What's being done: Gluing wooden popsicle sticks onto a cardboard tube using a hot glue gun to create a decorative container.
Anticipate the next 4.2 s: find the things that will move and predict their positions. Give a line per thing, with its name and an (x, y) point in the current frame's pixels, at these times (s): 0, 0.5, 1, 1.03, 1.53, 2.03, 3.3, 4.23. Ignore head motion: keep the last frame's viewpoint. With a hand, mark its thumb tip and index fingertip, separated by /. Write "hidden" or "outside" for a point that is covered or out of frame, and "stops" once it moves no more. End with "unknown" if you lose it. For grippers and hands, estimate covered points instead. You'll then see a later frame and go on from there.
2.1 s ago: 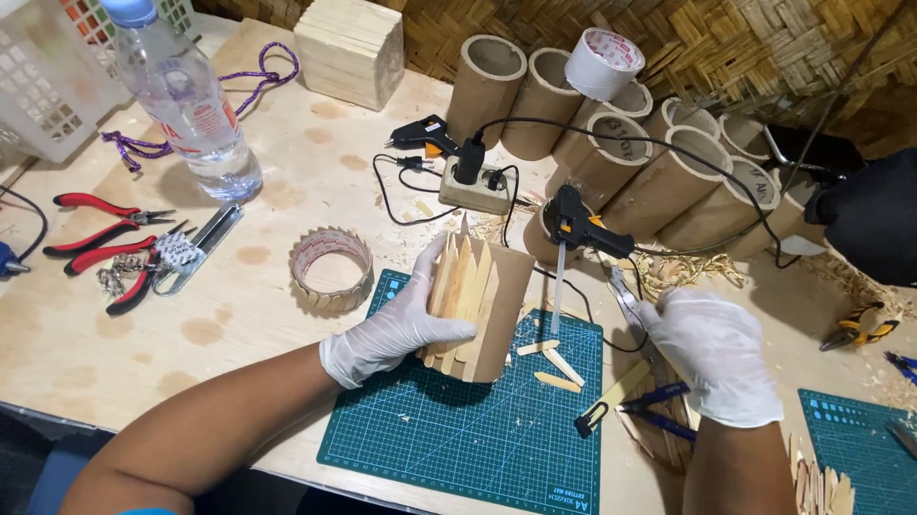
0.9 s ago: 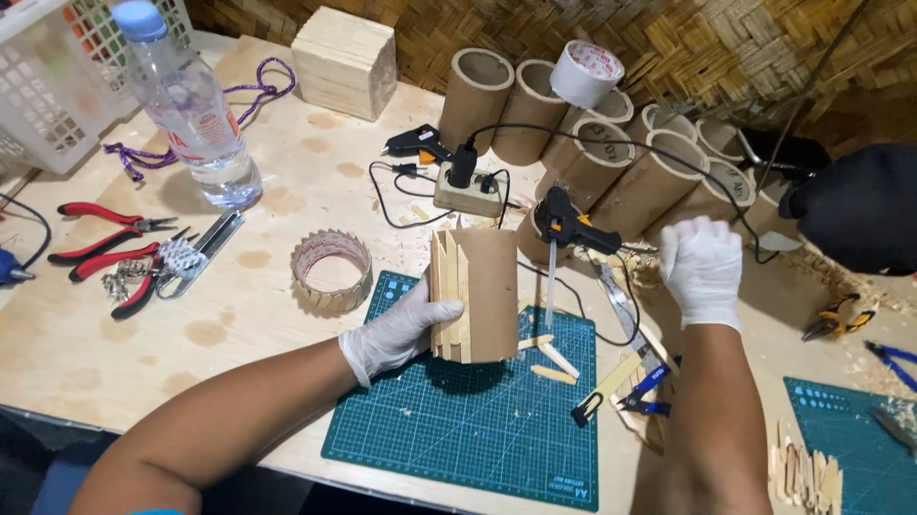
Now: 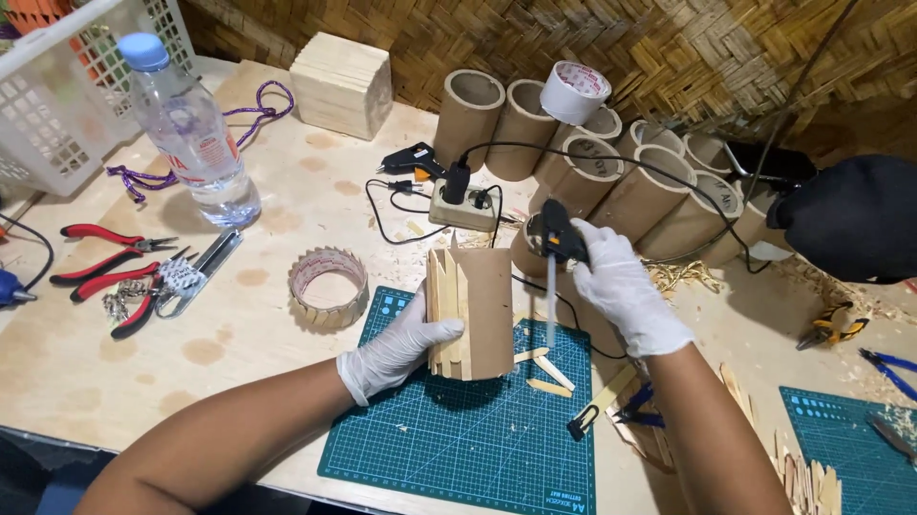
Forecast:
black hot glue gun with orange trigger and long glue stick: (560, 235) (573, 349) (546, 362) (546, 363) (551, 362) (551, 370) (549, 363) (553, 354)
left hand: (476, 322)/(452, 262) (468, 339)/(461, 279) (466, 343)/(458, 280) (466, 343)/(459, 280) (466, 348)/(460, 282) (466, 351)/(461, 283) (466, 348)/(459, 280) (479, 354)/(453, 278)
right hand: (573, 269)/(572, 221) (586, 363)/(582, 352) (545, 398)/(542, 366) (546, 399)/(543, 370) (546, 399)/(536, 361) (541, 387)/(531, 361) (547, 400)/(531, 355) (539, 379)/(540, 397)

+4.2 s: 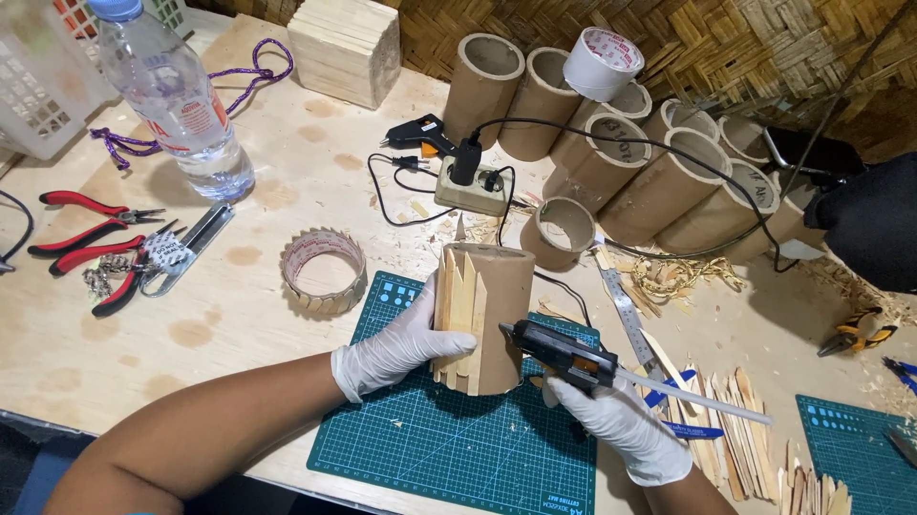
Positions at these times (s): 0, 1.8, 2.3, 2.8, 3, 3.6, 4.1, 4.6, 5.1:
black hot glue gun with orange trigger and long glue stick: (565, 353) (560, 364) (563, 364) (563, 361) (563, 361) (563, 361) (560, 366) (602, 331) (571, 225)
right hand: (547, 376)/(547, 394) (558, 383)/(570, 356) (544, 389)/(558, 363) (546, 387)/(567, 355) (545, 386)/(568, 353) (543, 385)/(557, 361) (553, 384)/(561, 385) (602, 352)/(609, 338) (589, 249)/(593, 214)

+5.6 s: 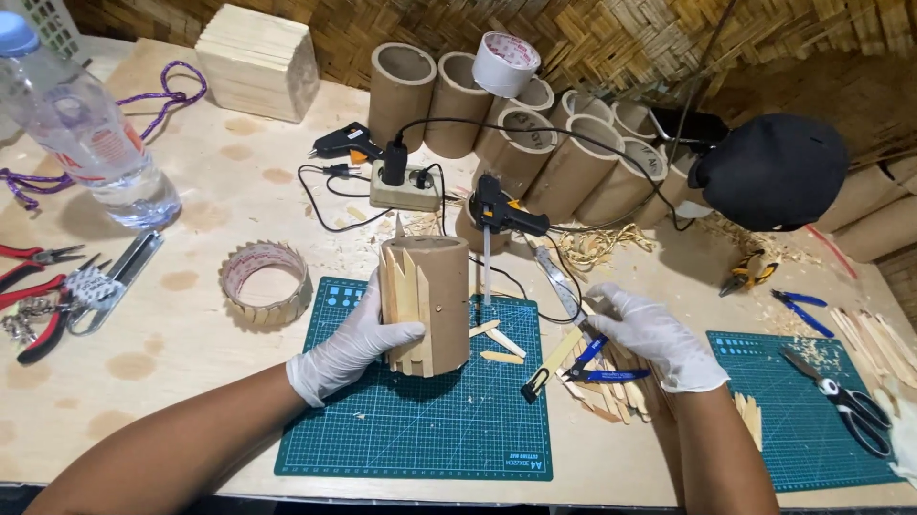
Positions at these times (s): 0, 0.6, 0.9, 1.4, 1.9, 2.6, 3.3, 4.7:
pointed wooden popsicle stick: hidden (587, 280) (483, 292) (454, 302) (444, 302) (441, 305) (440, 307) (437, 312)
left hand: (433, 330)/(398, 251) (431, 331)/(406, 259) (439, 334)/(402, 257) (438, 335)/(402, 256) (438, 335)/(403, 255) (444, 334)/(408, 255) (442, 332)/(410, 253) (448, 353)/(389, 238)
right hand: (593, 318)/(586, 295) (585, 273)/(588, 228) (479, 286)/(486, 219) (453, 292)/(455, 235) (437, 291)/(432, 232) (433, 298)/(430, 238) (432, 300)/(432, 242) (444, 289)/(431, 244)

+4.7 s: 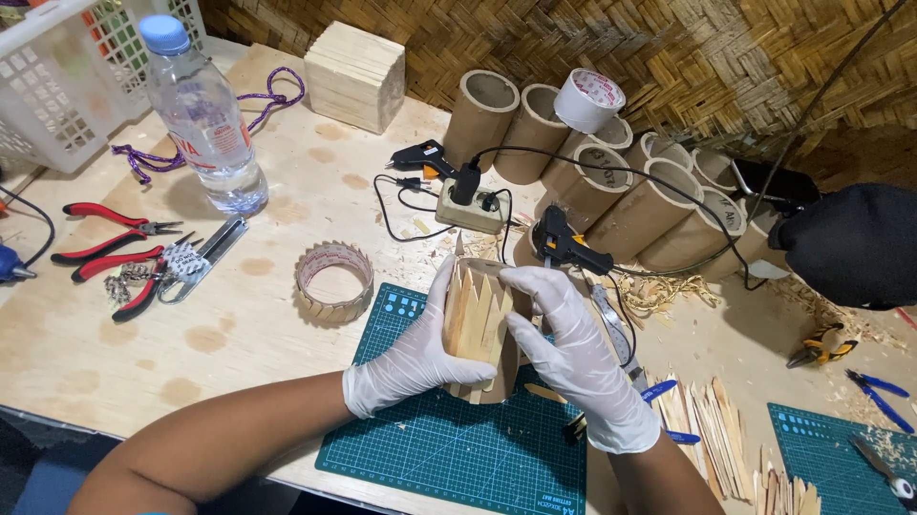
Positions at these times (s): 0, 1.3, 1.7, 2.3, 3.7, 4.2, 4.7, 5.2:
cardboard tube partly covered with popsicle sticks: (486, 330) (487, 331) (489, 331) (489, 335) (477, 318) stops
black hot glue gun with orange trigger and long glue stick: (563, 242) (563, 242) (563, 242) (559, 239) (557, 361) (827, 368) (575, 366) (552, 370)
pointed wooden popsicle stick: (496, 338) (497, 336) (498, 337) (493, 343) (477, 315) stops
left hand: (503, 382)/(457, 257) (500, 384)/(459, 257) (502, 385)/(461, 258) (499, 394)/(465, 259) (476, 348)/(448, 253) stops
right hand: (506, 316)/(500, 270) (508, 305)/(508, 274) (509, 307)/(509, 280) (573, 270)/(571, 237) (568, 379)/(551, 344) (839, 368)/(802, 351) (558, 389)/(540, 370) (544, 392)/(536, 387)

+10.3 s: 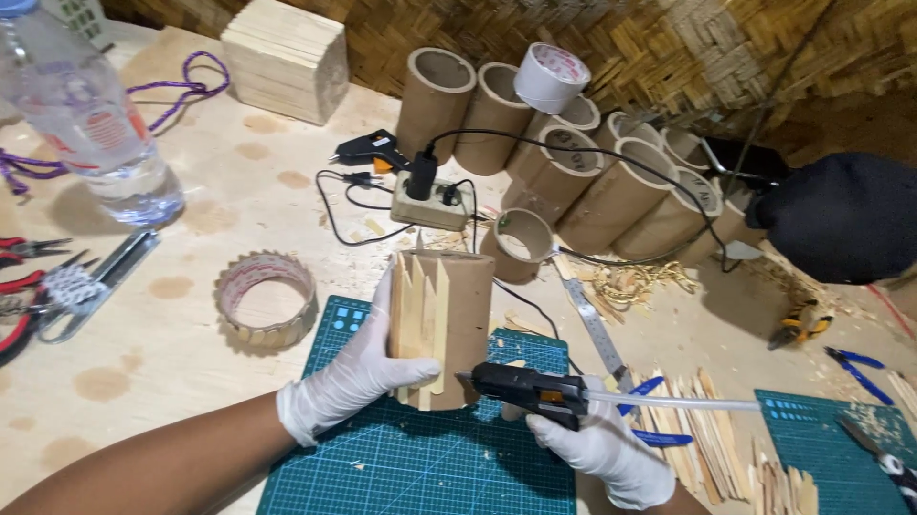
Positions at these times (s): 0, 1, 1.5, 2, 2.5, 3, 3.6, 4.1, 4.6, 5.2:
black hot glue gun with orange trigger and long glue stick: (530, 391) (536, 386) (536, 385) (548, 377) (536, 229) stops
left hand: (439, 361)/(400, 252) (440, 364)/(403, 255) (442, 364)/(405, 260) (462, 369)/(406, 250) (461, 368)/(405, 247) (451, 364)/(420, 256) (431, 356)/(390, 244) (440, 358)/(413, 249) (436, 351)/(417, 260) (451, 356)/(401, 246)
right hand: (526, 414)/(507, 407) (530, 410)/(511, 405) (528, 406)/(517, 394) (549, 395)/(547, 373) (550, 256)/(552, 217) (685, 340)/(671, 327) (505, 259)/(496, 252) unknown

